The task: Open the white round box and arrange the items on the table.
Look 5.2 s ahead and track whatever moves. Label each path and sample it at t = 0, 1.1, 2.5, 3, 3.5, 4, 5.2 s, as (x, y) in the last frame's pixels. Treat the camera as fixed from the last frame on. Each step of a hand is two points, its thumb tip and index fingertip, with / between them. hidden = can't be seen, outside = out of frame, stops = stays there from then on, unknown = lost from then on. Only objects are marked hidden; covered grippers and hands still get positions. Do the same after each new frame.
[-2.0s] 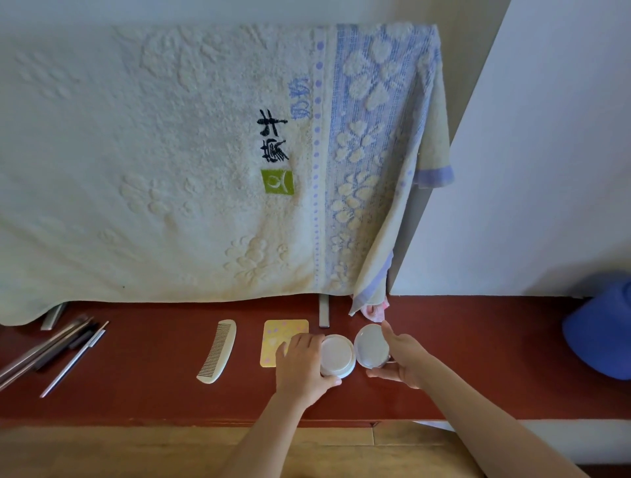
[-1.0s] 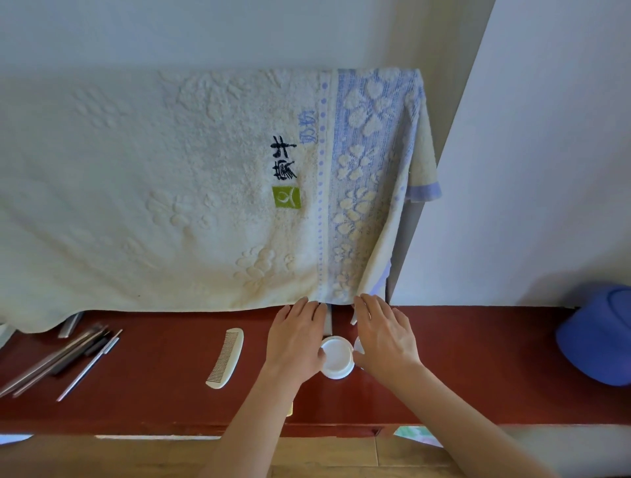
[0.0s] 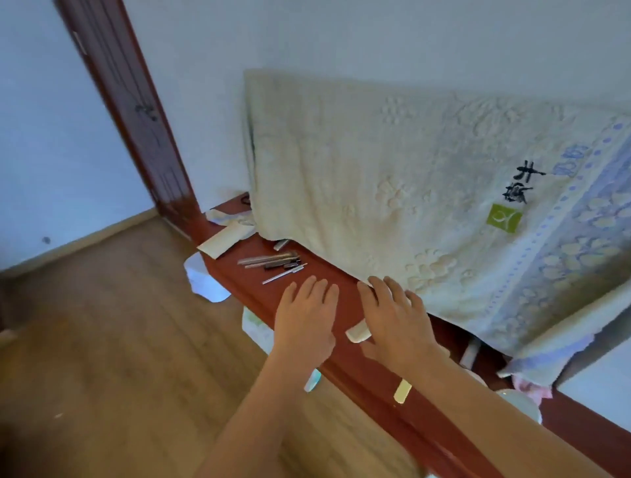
left hand: (337, 319)/(340, 271) (42, 323)/(25, 287) (123, 203)/(121, 181) (189, 218)/(205, 198) (231, 241)/(243, 235) (260, 254)/(270, 254) (269, 268)/(281, 253)
right hand: (358, 338)/(359, 276) (66, 324)/(55, 276) (127, 226)/(144, 199) (200, 215)/(217, 194) (241, 251)/(257, 244) (266, 261)/(274, 253) (283, 274)/(290, 264)

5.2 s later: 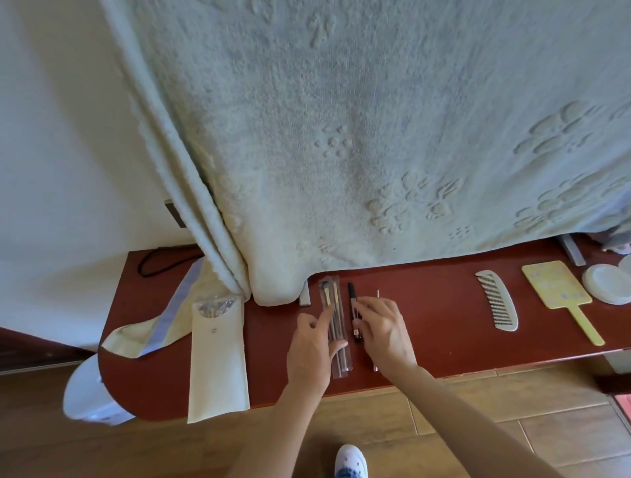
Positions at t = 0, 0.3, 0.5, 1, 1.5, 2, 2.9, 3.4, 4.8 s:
makeup brushes in clear sleeves: (334, 323) (335, 316) (331, 297) (328, 302) (326, 299) (326, 299) (326, 296) (325, 295) (331, 309)
black makeup pencil: (353, 307) (354, 311) (353, 309) (341, 310) (350, 296) (355, 299) (341, 295) (337, 292) (345, 312)
thin white makeup brush: (377, 330) (378, 332) (373, 331) (373, 331) (371, 329) (370, 330) (359, 319) (356, 319) (362, 317)
small silver cap: hidden hidden hidden hidden (392, 308) (378, 306) (360, 304) (358, 303) (363, 306)
left hand: (346, 339)/(331, 304) (352, 336)/(341, 301) (365, 348)/(352, 305) (357, 344)/(339, 307) (380, 367)/(372, 325) (374, 391)/(377, 340) (376, 375)/(366, 335) (374, 365)/(350, 303) (335, 338)/(334, 308)
right hand: (361, 327)/(357, 308) (378, 314)/(376, 303) (367, 330)/(364, 310) (353, 317)/(350, 301) (399, 309)/(405, 298) (377, 310)/(377, 300) (363, 307)/(359, 295) (359, 311)/(352, 298) (364, 302)/(368, 287)

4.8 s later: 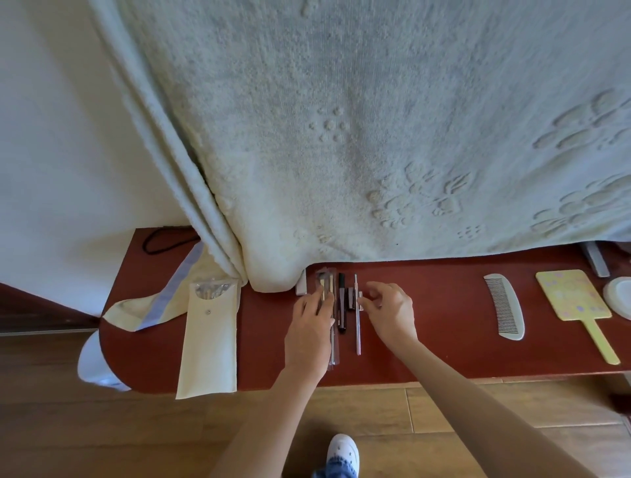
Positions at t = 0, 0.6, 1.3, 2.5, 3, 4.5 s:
white comb: (506, 306) (506, 306) (506, 306) (506, 306) (519, 283) (406, 310)
yellow hand mirror: (574, 298) (574, 298) (574, 298) (574, 298) (572, 296) (426, 290)
left hand: (329, 330)/(330, 300) (369, 316)/(372, 272) (549, 378)/(619, 339) (568, 341)/(570, 291) (541, 319)/(524, 275) (384, 324)/(378, 290)
right hand: (362, 296)/(367, 281) (375, 295)/(399, 265) (592, 378)/outside outside (598, 340)/(616, 327) (448, 325)/(460, 327)

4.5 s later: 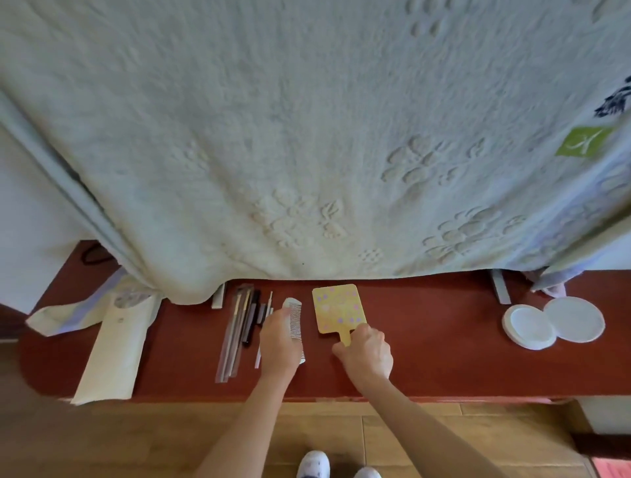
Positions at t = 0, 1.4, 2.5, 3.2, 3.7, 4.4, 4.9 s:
white comb: (294, 325) (287, 311) stops
yellow hand mirror: (338, 309) (323, 311) (308, 310) stops
left hand: (284, 339)/(285, 307) (293, 380)/(288, 349) (367, 335)/(370, 291) (518, 354)/(541, 307) (531, 350)/(535, 294) (553, 345)/(530, 289) (541, 346)/(527, 300)
right hand: (341, 343)/(353, 345) (321, 342)/(332, 340) (399, 308)/(426, 286) (585, 369)/outside (606, 359)/outside (599, 317)/(623, 299) (605, 317)/(591, 294)

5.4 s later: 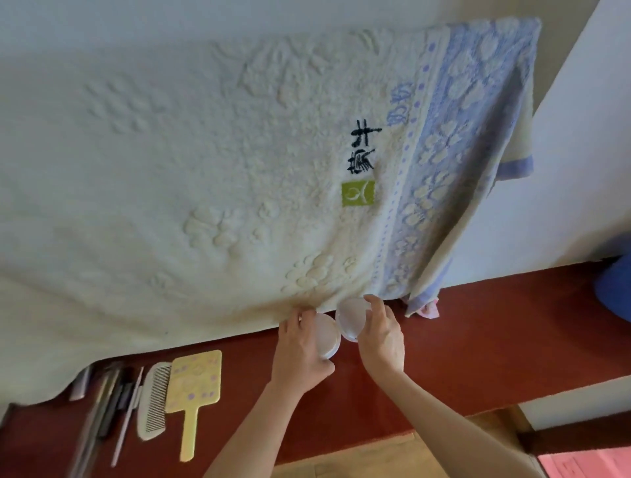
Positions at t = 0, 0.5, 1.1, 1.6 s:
white round box: (323, 335) (236, 361) (235, 372) (238, 373)
white round lid: (354, 318) (270, 336) (271, 355) (275, 357)
left hand: (323, 361)/(314, 314) (240, 383)/(226, 337) (239, 394)/(228, 342) (241, 394)/(233, 343)
right hand: (373, 315)/(368, 293) (283, 326)/(280, 311) (283, 348)/(281, 334) (287, 350)/(285, 337)

